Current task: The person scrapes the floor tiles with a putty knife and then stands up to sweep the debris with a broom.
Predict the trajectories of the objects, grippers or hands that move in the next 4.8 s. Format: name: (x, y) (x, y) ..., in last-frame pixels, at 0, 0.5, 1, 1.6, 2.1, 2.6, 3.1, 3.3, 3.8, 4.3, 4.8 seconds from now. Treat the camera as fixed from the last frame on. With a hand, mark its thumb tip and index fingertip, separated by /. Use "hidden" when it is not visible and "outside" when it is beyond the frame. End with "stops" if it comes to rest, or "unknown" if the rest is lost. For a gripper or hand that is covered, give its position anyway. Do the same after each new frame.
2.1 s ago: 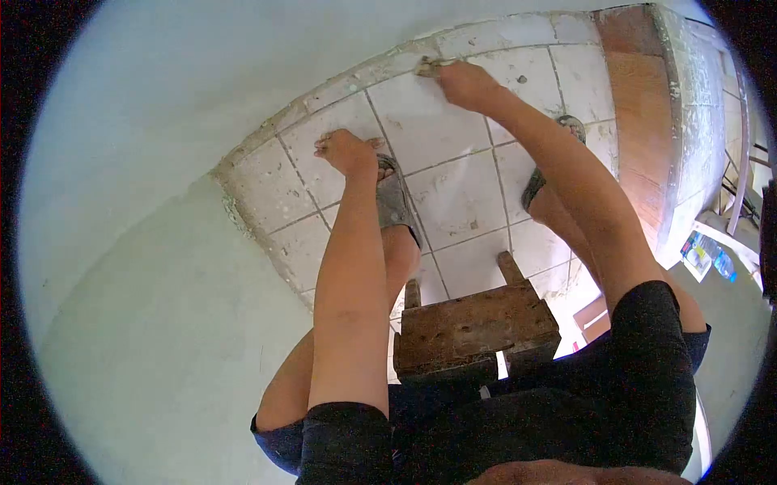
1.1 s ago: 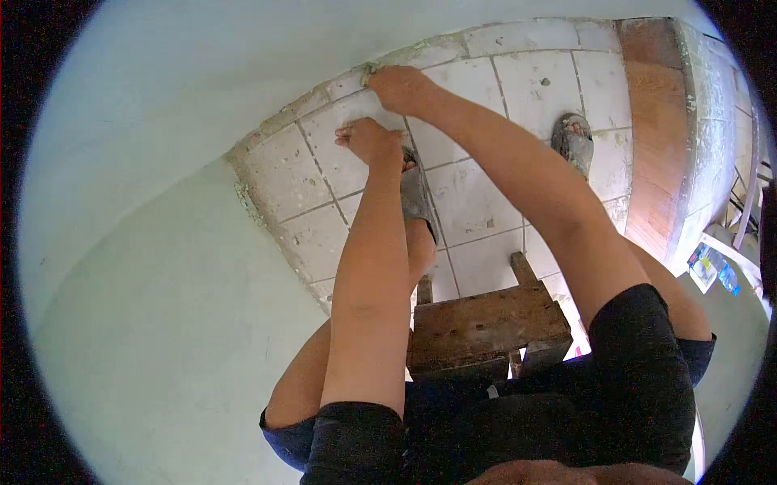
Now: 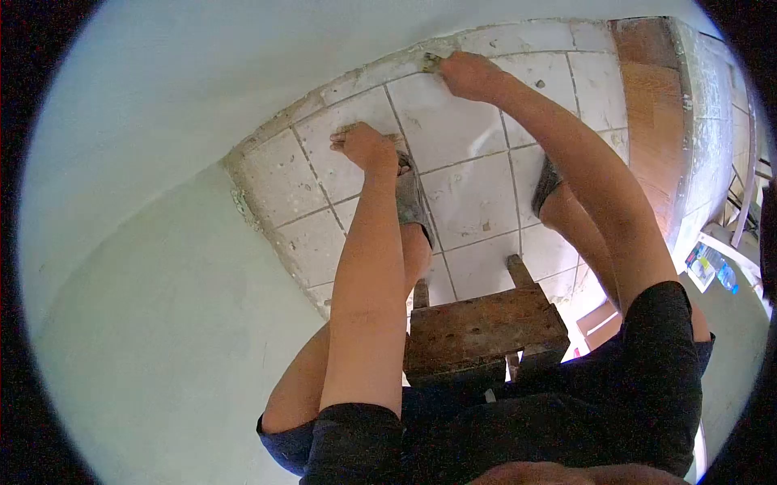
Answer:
small paint-stained hand brush: (433, 63) (407, 66) (416, 101) (425, 115) (445, 156) (442, 168) (450, 135) (450, 151) (460, 143) (464, 146) (487, 123)
right hand: (446, 78)/(440, 74) (421, 85)/(420, 81) (421, 125)/(420, 120) (422, 130)/(419, 121) (447, 174)/(446, 165) (443, 186)/(441, 174) (455, 163)/(453, 155) (452, 165)/(451, 160) (464, 161)/(460, 152) (464, 163)/(464, 158) (486, 144)/(487, 133)

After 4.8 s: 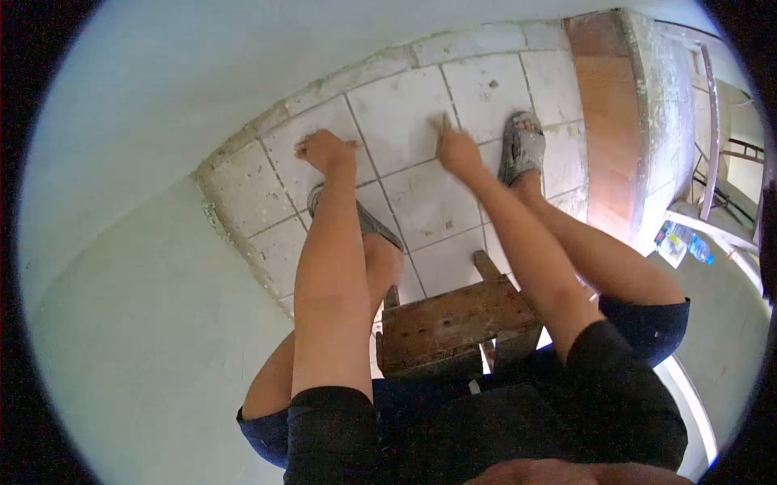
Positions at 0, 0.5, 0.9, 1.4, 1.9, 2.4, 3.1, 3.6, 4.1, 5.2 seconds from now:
small paint-stained hand brush: (443, 124) (438, 95) (455, 139) (430, 168) (433, 181) (425, 190) (455, 199) (444, 230) (471, 231) (432, 207)
right hand: (443, 144)/(443, 134) (441, 118)/(444, 113) (463, 157)/(457, 146) (444, 190)/(431, 173) (438, 198)/(424, 177) (434, 211)/(422, 189) (466, 231)/(459, 211) (463, 245)/(455, 237) (477, 249)/(482, 247) (440, 225)/(437, 221)

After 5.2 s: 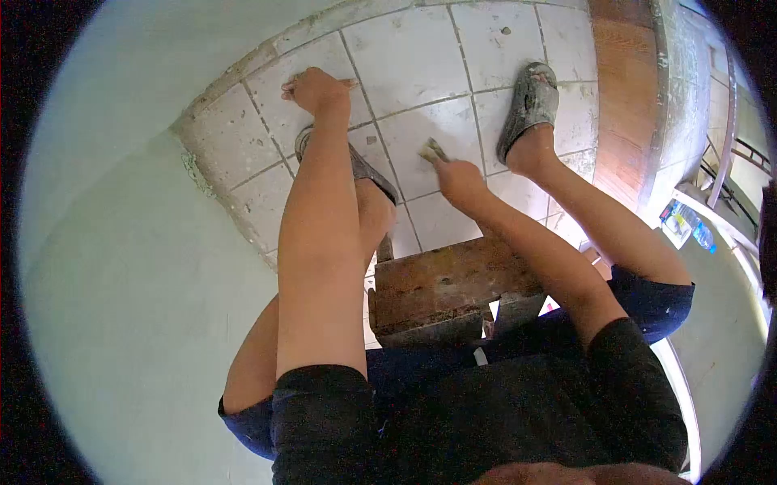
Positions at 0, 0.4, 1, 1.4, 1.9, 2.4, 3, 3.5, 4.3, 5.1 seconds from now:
small paint-stained hand brush: (433, 153) (457, 133) (389, 123) (368, 152) (333, 64) (349, 96) (345, 128) (330, 144) (288, 91) (293, 88)
left hand: (353, 85)/(301, 78) (353, 84)/(301, 77) (232, 128)/(219, 121) (174, 224)/(167, 223) (169, 199)/(152, 196) (171, 203)/(158, 202) (168, 212)/(165, 198) (157, 191)/(156, 185) (177, 216)/(166, 204) (163, 229)/(151, 214)
right hand: (441, 173)/(438, 169) (461, 153)/(450, 134) (394, 146)/(392, 139) (374, 168)/(377, 164) (338, 88)/(344, 79) (353, 115)/(354, 102) (350, 148)/(352, 135) (337, 159)/(335, 139) (304, 108)/(303, 100) (305, 105)/(296, 92)

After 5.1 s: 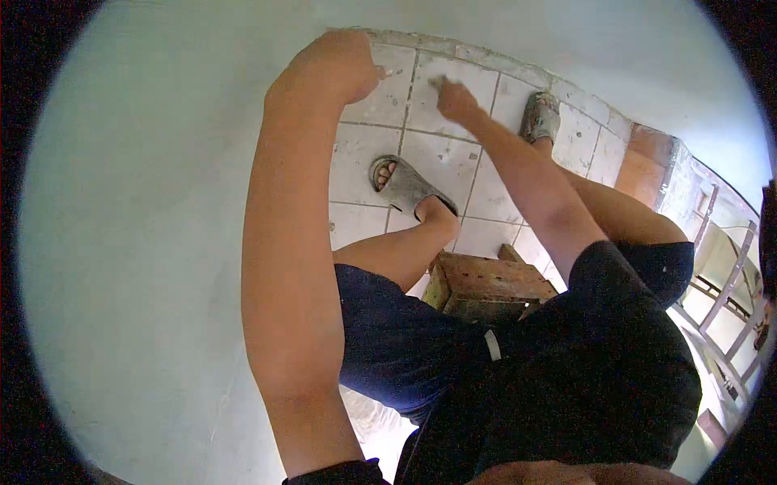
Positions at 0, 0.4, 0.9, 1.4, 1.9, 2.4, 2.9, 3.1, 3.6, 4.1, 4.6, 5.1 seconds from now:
small paint-stained hand brush: (439, 82) (429, 74) (431, 126) (424, 103) (414, 93) (416, 132) (416, 134) (418, 101) (409, 135) (400, 129) (405, 117) (403, 125)
left hand: (383, 75)/(353, 56) (373, 88)/(345, 69) (366, 88)/(344, 71) (367, 95)/(343, 80) (362, 96)/(335, 84) (353, 101)/(330, 89) (352, 104)/(325, 93) (357, 104)/(325, 84) (366, 93)/(335, 80) (355, 93)/(326, 80) (345, 92)/(325, 84) (347, 103)/(322, 91)
right hand: (440, 100)/(438, 86) (431, 97)/(433, 90) (430, 145)/(432, 138) (423, 129)/(427, 124) (416, 123)/(417, 121) (412, 152)/(414, 143) (415, 155)/(417, 141) (413, 118)/(417, 109) (411, 151)/(408, 127) (394, 152)/(398, 145) (400, 139)/(402, 131) (400, 136)/(403, 127)

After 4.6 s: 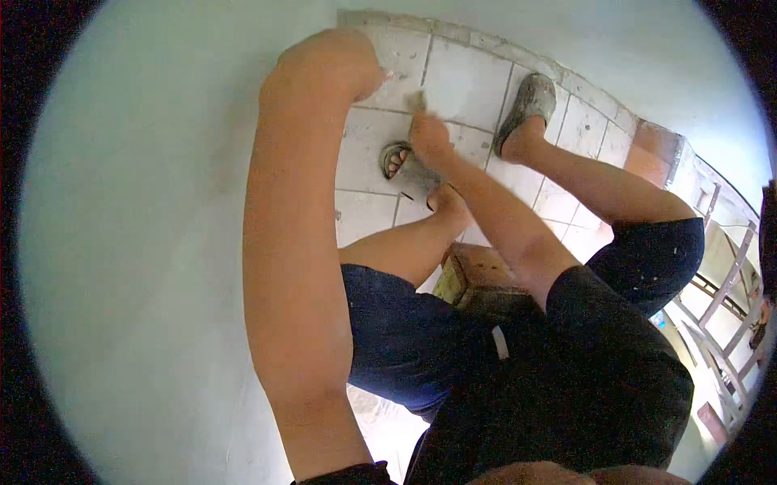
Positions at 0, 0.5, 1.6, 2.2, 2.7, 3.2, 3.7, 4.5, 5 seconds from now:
small paint-stained hand brush: (418, 103) (416, 110) (422, 110) (412, 41) (401, 44) (405, 42) (428, 41) (389, 52) (413, 96)
left hand: (367, 70)/(343, 61) (370, 81)/(340, 69) (376, 69)/(338, 57) (371, 77)/(332, 64) (368, 74)/(336, 78) (373, 76)/(332, 71) (386, 59)/(346, 51) (370, 76)/(338, 90) (367, 78)/(335, 86)
right hand: (412, 126)/(414, 117) (413, 122)/(416, 113) (421, 126)/(422, 114) (410, 62)/(409, 54) (402, 66)/(403, 59) (413, 64)/(407, 53) (432, 53)/(430, 46) (399, 66)/(393, 58) (419, 112)/(416, 108)

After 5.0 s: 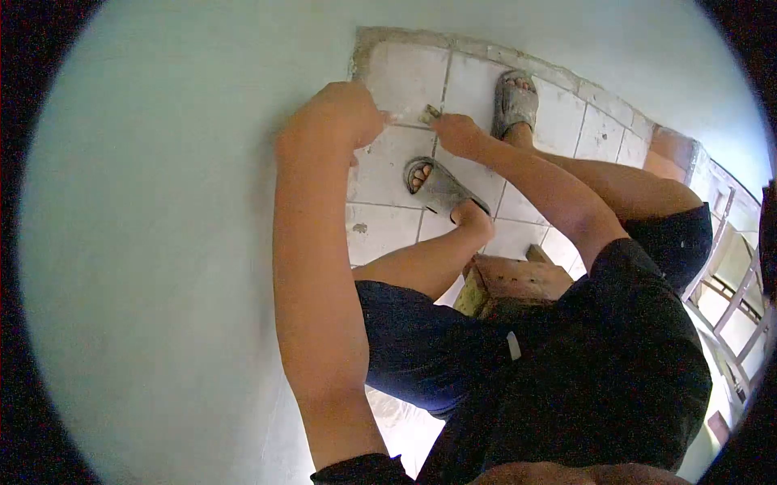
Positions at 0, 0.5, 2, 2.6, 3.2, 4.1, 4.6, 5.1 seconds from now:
small paint-stained hand brush: (432, 115) (400, 106) (373, 85) (374, 87) (408, 119) (404, 75) (444, 106) (439, 82)
left hand: (387, 113)/(356, 119) (398, 116)/(351, 113) (377, 107)/(359, 117) (366, 110)/(361, 115) (356, 116)/(350, 124) (358, 134)/(346, 122) (355, 137)/(346, 131) (348, 135)/(346, 140)
right hand: (439, 131)/(436, 127) (412, 129)/(410, 124) (382, 103)/(378, 97) (387, 106)/(385, 102) (418, 133)/(419, 130) (417, 93)/(405, 83) (452, 118)/(447, 114) (448, 97)/(445, 92)

